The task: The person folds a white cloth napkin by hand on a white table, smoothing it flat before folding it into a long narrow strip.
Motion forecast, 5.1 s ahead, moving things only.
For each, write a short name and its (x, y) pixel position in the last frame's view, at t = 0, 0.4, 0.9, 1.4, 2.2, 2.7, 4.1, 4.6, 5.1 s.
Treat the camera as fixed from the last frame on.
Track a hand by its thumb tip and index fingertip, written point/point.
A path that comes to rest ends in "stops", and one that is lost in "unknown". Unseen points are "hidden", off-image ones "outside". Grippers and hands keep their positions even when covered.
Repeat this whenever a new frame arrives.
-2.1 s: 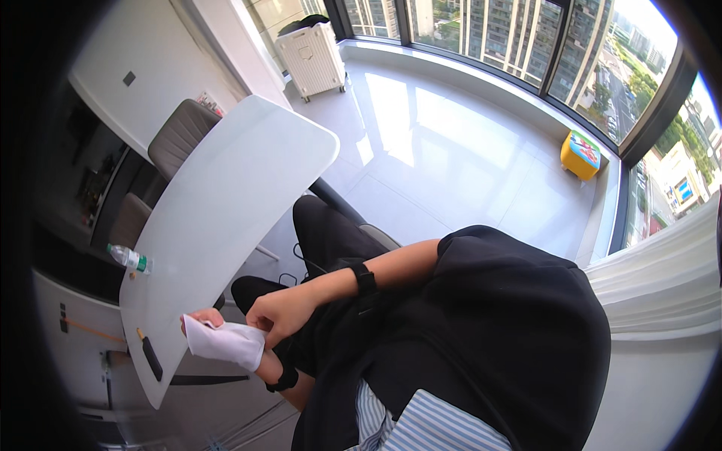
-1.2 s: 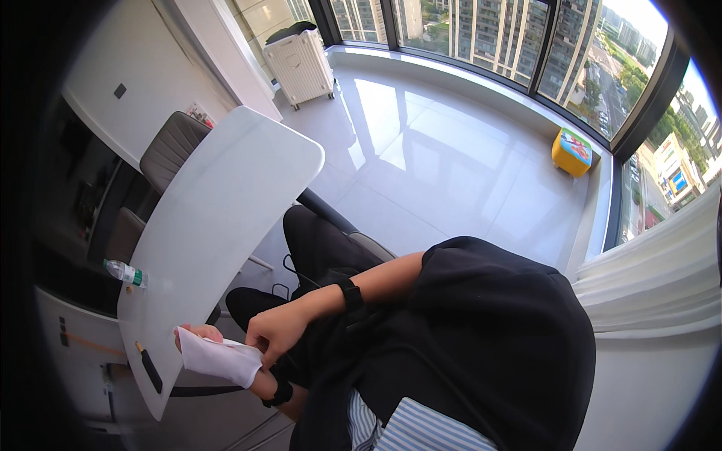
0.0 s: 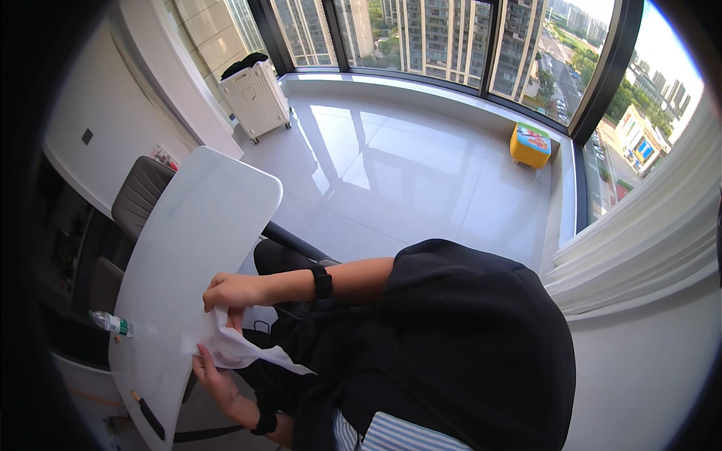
white cloth napkin: (235, 348) (224, 348) (235, 351) (233, 335) (254, 259) (277, 230) (561, 124) (181, 334) (218, 289)
left hand: (201, 346)/(203, 332) (175, 352)/(183, 340) (216, 362)/(194, 347) (217, 350)/(214, 351) (203, 347)/(206, 345) (199, 353)/(203, 349) (198, 351)/(205, 344) (194, 348)/(187, 346) (217, 327)/(192, 321)
right hand: (211, 308)/(218, 323) (215, 334)/(221, 335) (210, 340)/(207, 331) (200, 288)/(185, 287) (264, 260)/(261, 253) (288, 172)/(284, 166) (508, 74)/(498, 65) (161, 312)/(184, 305) (212, 272)/(212, 279)

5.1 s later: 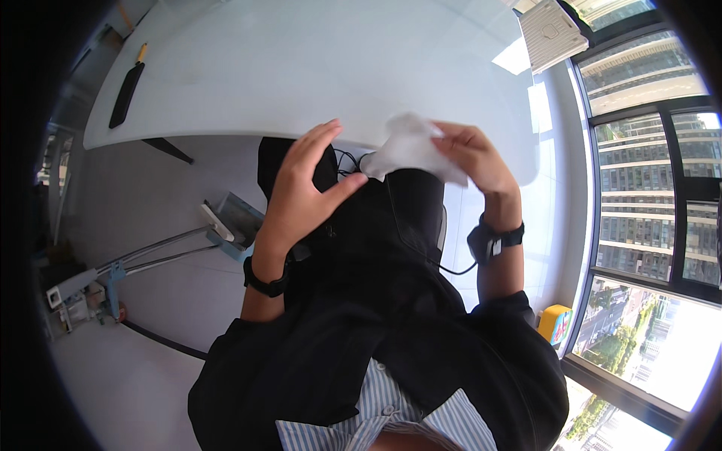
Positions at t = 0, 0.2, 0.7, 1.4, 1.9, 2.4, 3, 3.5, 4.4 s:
white cloth napkin: (408, 150) (376, 171) (366, 102) (339, 43) (297, 32) (374, 100) (320, 38) (275, 62) (282, 71)
left hand: (357, 176)/(342, 126) (359, 192)/(367, 135) (314, 102)/(315, 85) (356, 48)/(360, 24) (304, 35)/(311, 12) (353, 113)/(374, 90) (326, 89)/(313, 68) (272, 65)/(264, 48) (287, 45)/(289, 43)
right hand: (433, 140)/(415, 132) (381, 142)/(379, 153) (404, 51)/(409, 48) (439, 35)/(431, 30) (429, 34)/(421, 33) stops

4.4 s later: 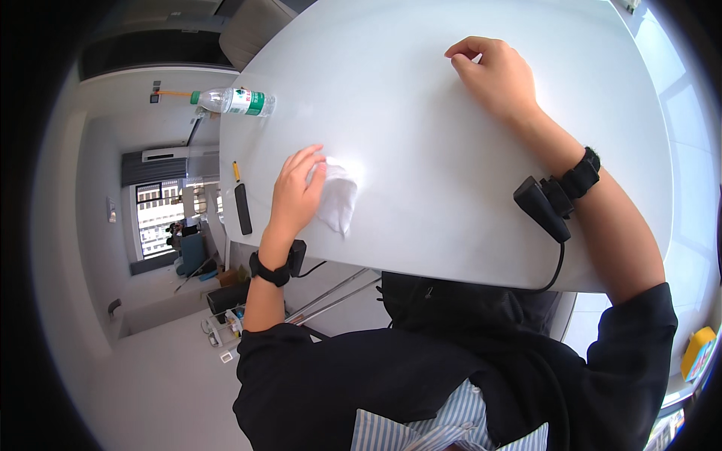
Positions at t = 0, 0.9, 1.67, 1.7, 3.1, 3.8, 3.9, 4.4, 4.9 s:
white cloth napkin: (336, 194) (407, 135) (424, 166) (423, 171) (397, 196) (387, 165) (387, 162) (389, 175) (399, 163)
left hand: (323, 169)/(327, 159) (412, 227)/(422, 210) (421, 235)/(417, 188) (422, 234)/(418, 187) (377, 218)/(373, 192) (393, 223)/(373, 186) (389, 220)/(372, 189) (379, 218)/(362, 190) (387, 216)/(359, 181)
right hand: (462, 59)/(454, 58) (461, 58)/(453, 59) (410, 129)/(392, 109) (403, 152)/(382, 134) (442, 59)/(446, 48) (423, 99)/(418, 62) (421, 127)/(402, 91) (402, 141)/(375, 121) (415, 137)/(405, 107)

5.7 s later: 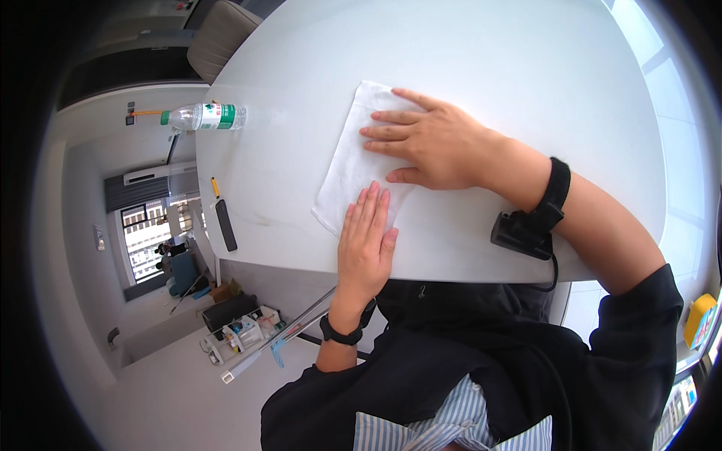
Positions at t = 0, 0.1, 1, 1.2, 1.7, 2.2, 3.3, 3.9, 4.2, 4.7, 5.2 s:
white cloth napkin: (373, 161) (376, 161) (370, 172) (376, 175) (379, 173) (366, 183) (363, 173) (359, 176) (355, 178) (359, 178) (353, 181)
left hand: (396, 230)/(387, 194) (400, 237)/(385, 197) (416, 261)/(407, 224) (370, 219)/(354, 191) (399, 230)/(349, 185) (344, 220)/(322, 186) (347, 224)/(315, 180) (334, 241)/(298, 187) (319, 236)/(294, 196) (333, 225)/(313, 189) (312, 228)/(300, 205)
right hand: (394, 175)/(371, 146) (395, 171)/(374, 135) (379, 167)/(416, 194) (382, 152)/(369, 138) (404, 200)/(377, 141) (403, 152)/(412, 143) (405, 174)/(378, 125) (410, 185)/(374, 121) (395, 176)/(378, 126) (401, 159)/(376, 128) (409, 157)/(380, 123)

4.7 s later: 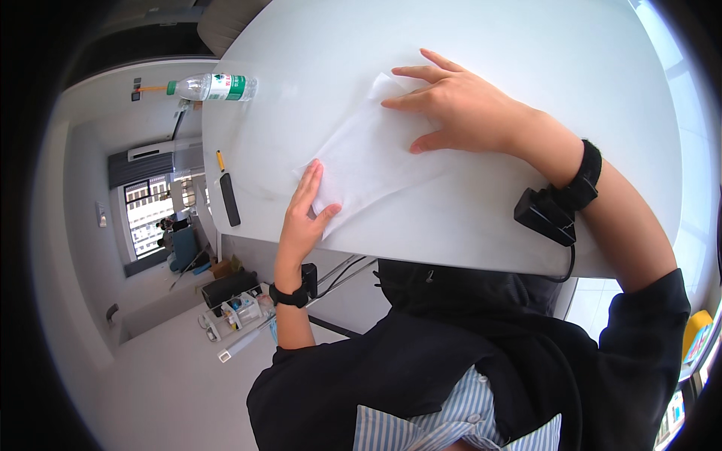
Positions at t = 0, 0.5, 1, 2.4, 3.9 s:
left hand: (340, 204)/(320, 165) (317, 206)/(306, 181) (324, 210)/(313, 184) (317, 199)/(303, 183) (315, 202)/(309, 187)
right hand: (417, 138)/(392, 104) (424, 136)/(396, 99) (430, 146)/(406, 117) (419, 115)/(413, 97) (425, 144)/(405, 129)

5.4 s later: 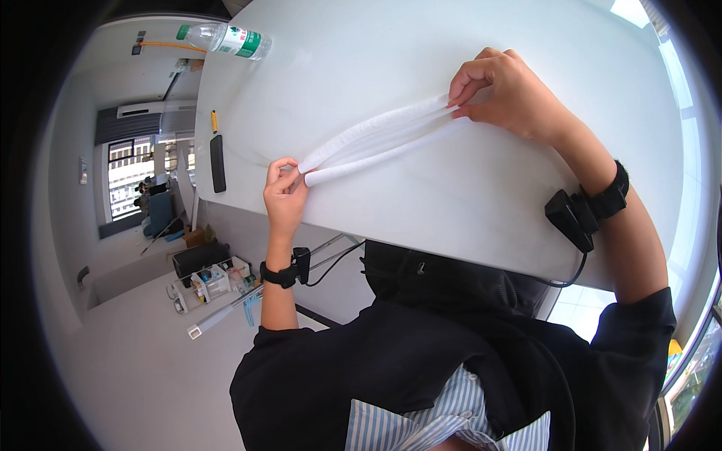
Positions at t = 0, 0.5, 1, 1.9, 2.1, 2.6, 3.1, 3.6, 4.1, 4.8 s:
white cloth napkin: (380, 138) (379, 131) (378, 126) (387, 127) (395, 123) (391, 125) (396, 127) (383, 121) stops
left hand: (311, 176)/(310, 165) (296, 171)/(297, 168) (292, 171)/(290, 173) (318, 172)/(312, 158) (339, 173)/(330, 151) (334, 177)/(327, 134) (342, 177)/(342, 146) (328, 171)/(320, 144) (318, 164)/(315, 149) (320, 168)/(317, 156)
right hand: (465, 106)/(462, 99) (471, 100)/(463, 88) (479, 85)/(504, 76) (471, 100)/(461, 79) (468, 108)/(445, 70) (465, 101)/(439, 70) (463, 120)/(448, 98) (457, 106)/(445, 83) (456, 97)/(447, 77) (465, 95)/(455, 84)

